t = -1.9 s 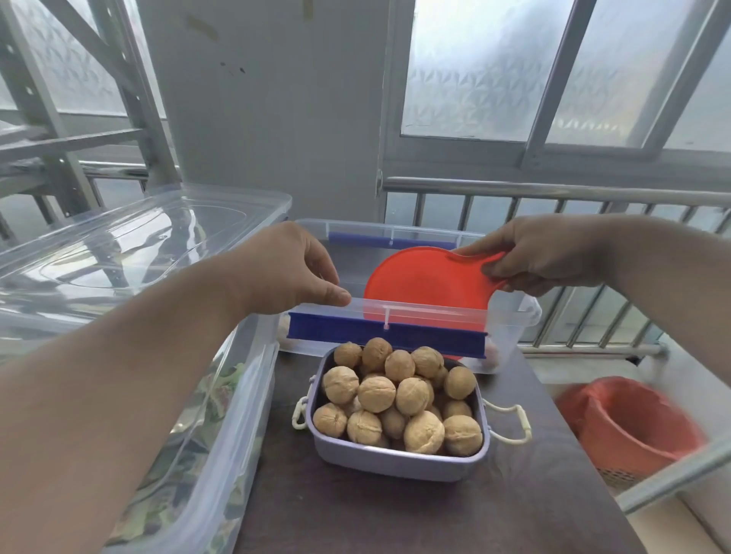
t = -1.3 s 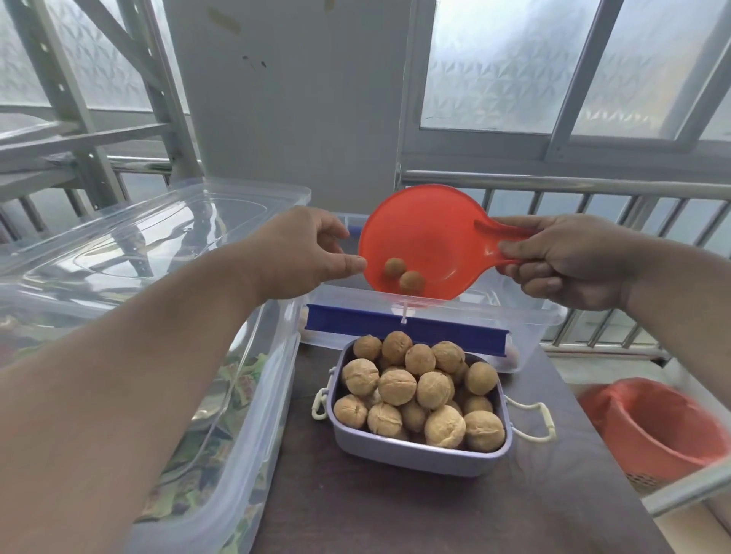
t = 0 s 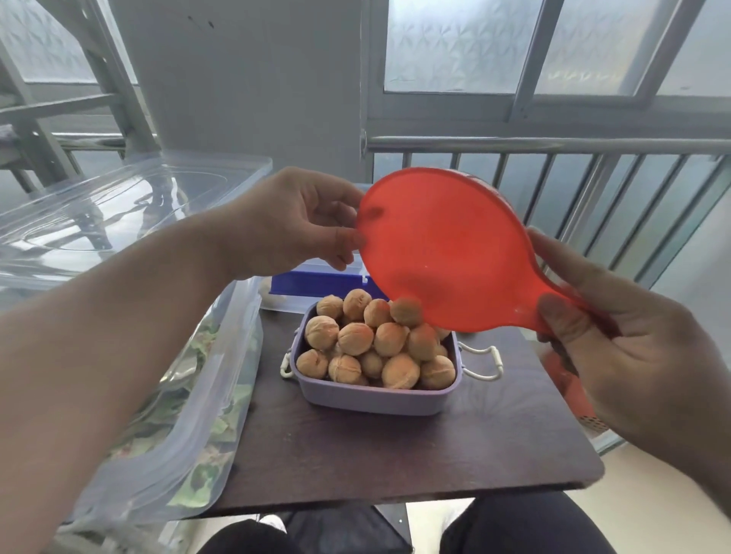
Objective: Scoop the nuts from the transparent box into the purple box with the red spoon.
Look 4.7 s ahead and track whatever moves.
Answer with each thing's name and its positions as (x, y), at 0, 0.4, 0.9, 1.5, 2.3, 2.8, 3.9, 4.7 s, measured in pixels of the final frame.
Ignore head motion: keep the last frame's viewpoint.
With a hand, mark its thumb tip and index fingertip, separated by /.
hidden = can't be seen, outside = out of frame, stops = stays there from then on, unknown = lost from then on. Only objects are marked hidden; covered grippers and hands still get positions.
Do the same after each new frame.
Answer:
red plastic spoon: (448, 249) (451, 219) (427, 224) (374, 169) (320, 236) (322, 211) (379, 196) (395, 189)
walnut: hidden hidden hidden hidden hidden (345, 226) (355, 246) (350, 303)
left hand: (363, 241)/(379, 215) (361, 221)/(373, 203) (349, 228)/(361, 215) (295, 179)/(306, 161) (292, 239)/(260, 198) (285, 222)/(293, 197) (356, 265)/(364, 242) (347, 320)/(354, 290)
right hand: (547, 302)/(533, 222) (549, 278)/(543, 199) (518, 282)/(511, 207) (450, 206)/(436, 149) (362, 227)/(349, 235) (386, 207)/(366, 207) (449, 226)/(438, 186) (461, 216)/(459, 171)

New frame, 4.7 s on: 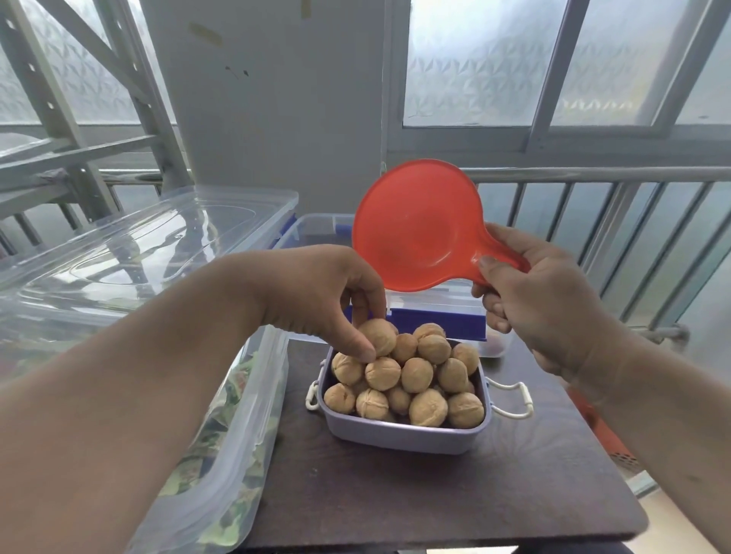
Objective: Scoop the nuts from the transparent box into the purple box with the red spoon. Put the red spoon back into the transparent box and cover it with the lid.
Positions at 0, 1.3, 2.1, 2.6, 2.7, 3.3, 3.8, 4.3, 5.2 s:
red plastic spoon: (420, 226) (394, 247) (375, 196) (370, 91) (341, 102) (347, 192) (385, 292) (385, 283) (386, 273)
transparent plastic lid: (148, 246) (148, 246) (148, 246) (148, 246) (148, 246) (148, 246) (148, 246) (148, 246) (218, 318)
left hand: (374, 356)/(381, 325) (360, 256)/(364, 260) (336, 178)/(344, 168) (290, 3)/(299, 11) (264, 38)/(274, 30) (285, 165)/(293, 138) (334, 264)/(342, 261) (331, 247)/(326, 237) (32, 223)/(91, 203)
right hand: (486, 253)/(484, 210) (467, 230)/(457, 237) (441, 182)/(433, 183) (475, 56)/(466, 66) (460, 55)/(457, 51) (415, 183)/(410, 154) (456, 286)/(448, 276) (432, 259)/(432, 250) (230, 235)/(220, 233)

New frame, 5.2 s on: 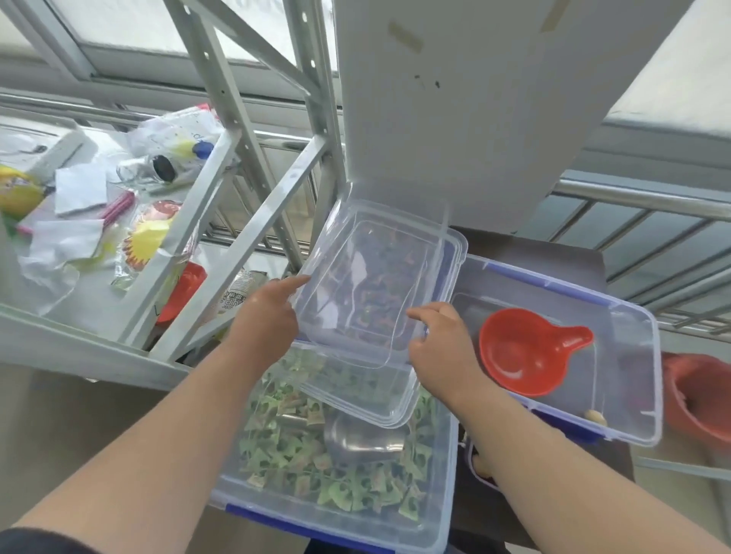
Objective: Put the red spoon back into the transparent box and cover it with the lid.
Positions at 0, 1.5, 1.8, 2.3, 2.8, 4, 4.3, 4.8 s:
transparent plastic lid: (363, 306) outside hidden outside outside (551, 345) stops
left hand: (283, 310)/(307, 275) outside outside outside (701, 34)/(672, 33) (449, 338)/(437, 303) (447, 333)/(435, 296) (448, 328)/(440, 292)
right hand: (425, 347)/(407, 318) outside unknown

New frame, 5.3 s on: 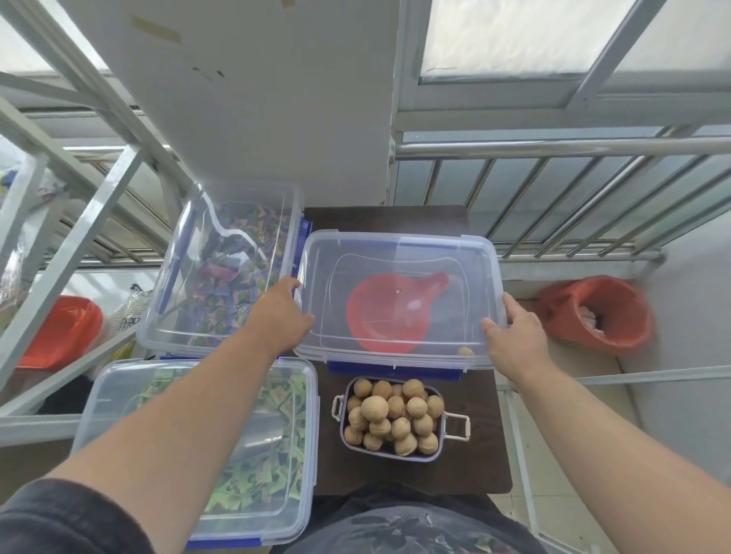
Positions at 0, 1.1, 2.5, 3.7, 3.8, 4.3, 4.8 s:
left hand: (308, 319)/(296, 284) (328, 341)/(303, 287) (368, 261)/(347, 238) (372, 243)/(359, 236) (372, 243)/(358, 237) (365, 253)/(351, 228) (354, 296)/(326, 260)
right hand: (488, 319)/(507, 295) (471, 341)/(500, 304) (442, 251)/(457, 235) (430, 245)/(443, 242) (429, 245)/(444, 244) (438, 254)/(449, 232) (456, 297)/(480, 267)

